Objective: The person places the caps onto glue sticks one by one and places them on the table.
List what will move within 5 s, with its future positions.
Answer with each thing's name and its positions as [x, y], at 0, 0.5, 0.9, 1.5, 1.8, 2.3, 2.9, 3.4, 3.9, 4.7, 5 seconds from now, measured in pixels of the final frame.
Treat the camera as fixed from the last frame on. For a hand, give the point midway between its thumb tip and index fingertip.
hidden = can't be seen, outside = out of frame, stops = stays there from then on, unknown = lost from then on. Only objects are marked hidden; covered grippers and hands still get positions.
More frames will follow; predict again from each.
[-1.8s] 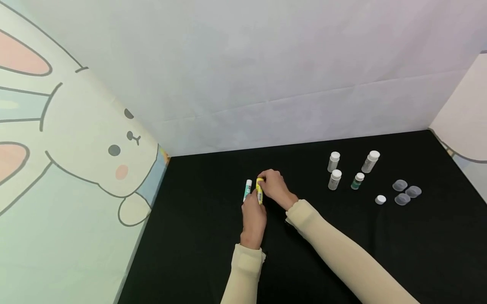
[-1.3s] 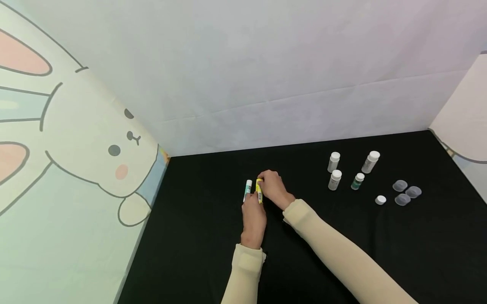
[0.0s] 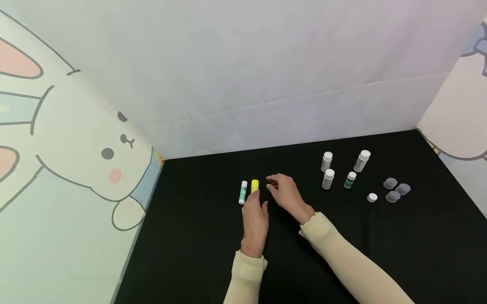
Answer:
left hand: [263, 197] [271, 197] [279, 198] [288, 197] [291, 197] [298, 196] [308, 192] [314, 189] [321, 186] [331, 182] [331, 180]
right hand: [268, 183] [283, 189] [300, 194] [322, 196] [334, 195] [348, 193] [370, 193] [383, 193] [394, 193] [402, 197] [401, 198]

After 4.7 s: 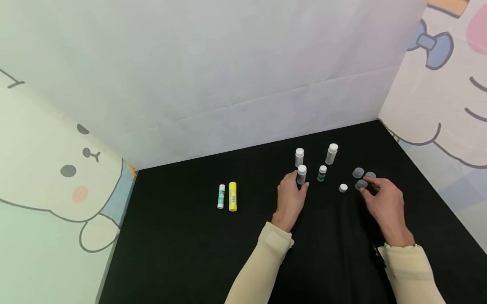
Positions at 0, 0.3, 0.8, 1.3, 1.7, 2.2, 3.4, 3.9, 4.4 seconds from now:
white glue stick: [301, 174] [301, 174] [302, 175] [302, 175] [301, 176] [301, 178] [293, 189] [289, 192] [287, 195]
clear plastic cap: [361, 185] [361, 185] [361, 185] [361, 185] [362, 185] [360, 181] [330, 181] [315, 182] [305, 184]
left hand: [305, 177] [305, 176] [307, 176] [307, 177] [305, 179] [304, 180] [298, 191] [294, 195] [292, 199]
right hand: [369, 185] [368, 187] [367, 187] [365, 185] [367, 183] [368, 180] [336, 180] [321, 181] [310, 183]

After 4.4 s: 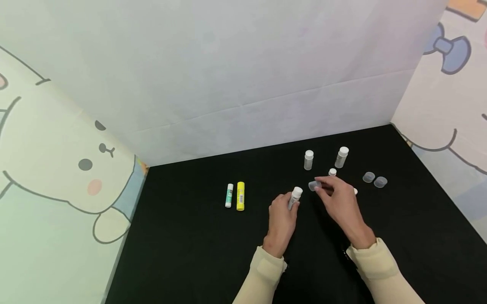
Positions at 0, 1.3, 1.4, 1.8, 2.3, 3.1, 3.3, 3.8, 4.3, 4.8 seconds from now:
white glue stick: [294, 197] [284, 203] [284, 203] [283, 204] [282, 205] [280, 204] [280, 202] [271, 198] [264, 196] [260, 193]
clear plastic cap: [314, 186] [291, 193] [290, 193] [289, 195] [287, 197] [285, 198] [284, 197] [274, 190] [266, 186] [260, 185]
left hand: [299, 201] [290, 208] [290, 208] [287, 207] [288, 209] [288, 212] [285, 210] [276, 202] [269, 199] [261, 201]
right hand: [319, 185] [295, 193] [295, 194] [292, 194] [289, 198] [288, 199] [286, 197] [275, 191] [266, 187] [259, 186]

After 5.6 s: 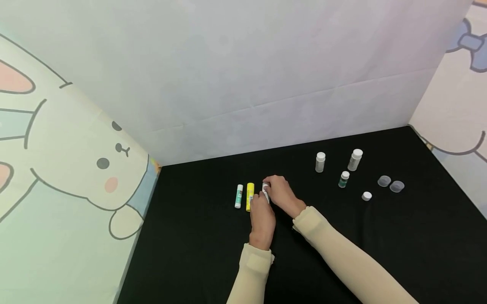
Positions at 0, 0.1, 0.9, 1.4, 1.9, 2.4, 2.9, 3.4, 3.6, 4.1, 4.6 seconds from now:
left hand: [267, 200] [267, 200] [268, 200] [273, 193] [283, 191] [292, 190] [304, 189] [319, 188] [324, 186] [333, 184] [343, 185]
right hand: [265, 186] [265, 186] [265, 186] [276, 184] [291, 185] [316, 188] [342, 187] [363, 186] [369, 187] [373, 190] [374, 195]

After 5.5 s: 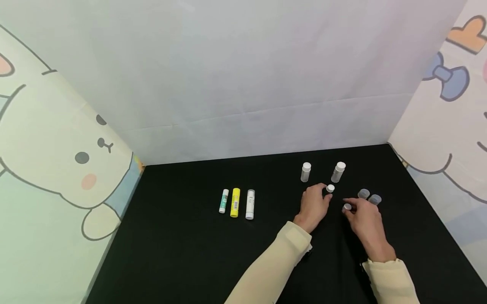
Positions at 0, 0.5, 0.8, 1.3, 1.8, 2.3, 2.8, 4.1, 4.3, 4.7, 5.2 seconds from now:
green and white glue stick: [329, 191] [327, 191] [327, 190] [319, 192] [310, 194] [305, 196] [297, 198] [287, 205] [285, 205] [281, 206] [278, 209]
small white cap: [347, 208] [348, 208] [348, 207] [342, 203] [338, 202] [335, 203] [329, 203] [308, 202] [304, 201] [294, 200] [286, 202]
left hand: [333, 194] [331, 194] [331, 194] [325, 196] [316, 197] [312, 201] [304, 204] [294, 211] [292, 211] [287, 210] [283, 213]
right hand: [348, 208] [351, 209] [352, 208] [348, 203] [343, 202] [341, 203] [335, 202] [313, 201] [309, 200] [299, 199] [290, 201]

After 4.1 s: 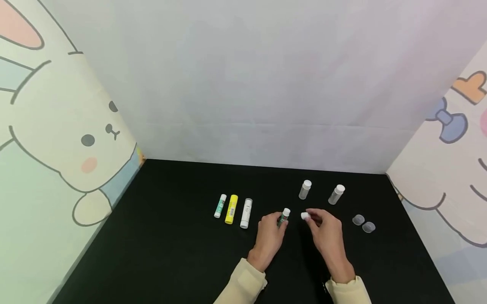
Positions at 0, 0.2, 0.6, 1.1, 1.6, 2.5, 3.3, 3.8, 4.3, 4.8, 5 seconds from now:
green and white glue stick: [283, 217] [282, 217] [277, 217] [274, 219] [274, 222] [272, 225] [273, 224] [275, 226] [275, 225] [272, 224] [269, 224]
small white cap: [305, 216] [302, 214] [292, 212] [284, 212] [279, 214] [278, 217] [278, 218] [278, 220] [279, 220] [276, 219] [274, 218]
left hand: [289, 225] [287, 224] [282, 222] [278, 224] [278, 227] [277, 230] [279, 231] [280, 235] [280, 235] [277, 233] [274, 231]
right hand: [309, 217] [305, 215] [296, 213] [287, 213] [283, 214] [280, 216] [279, 217] [280, 221] [280, 221] [278, 218] [275, 218]

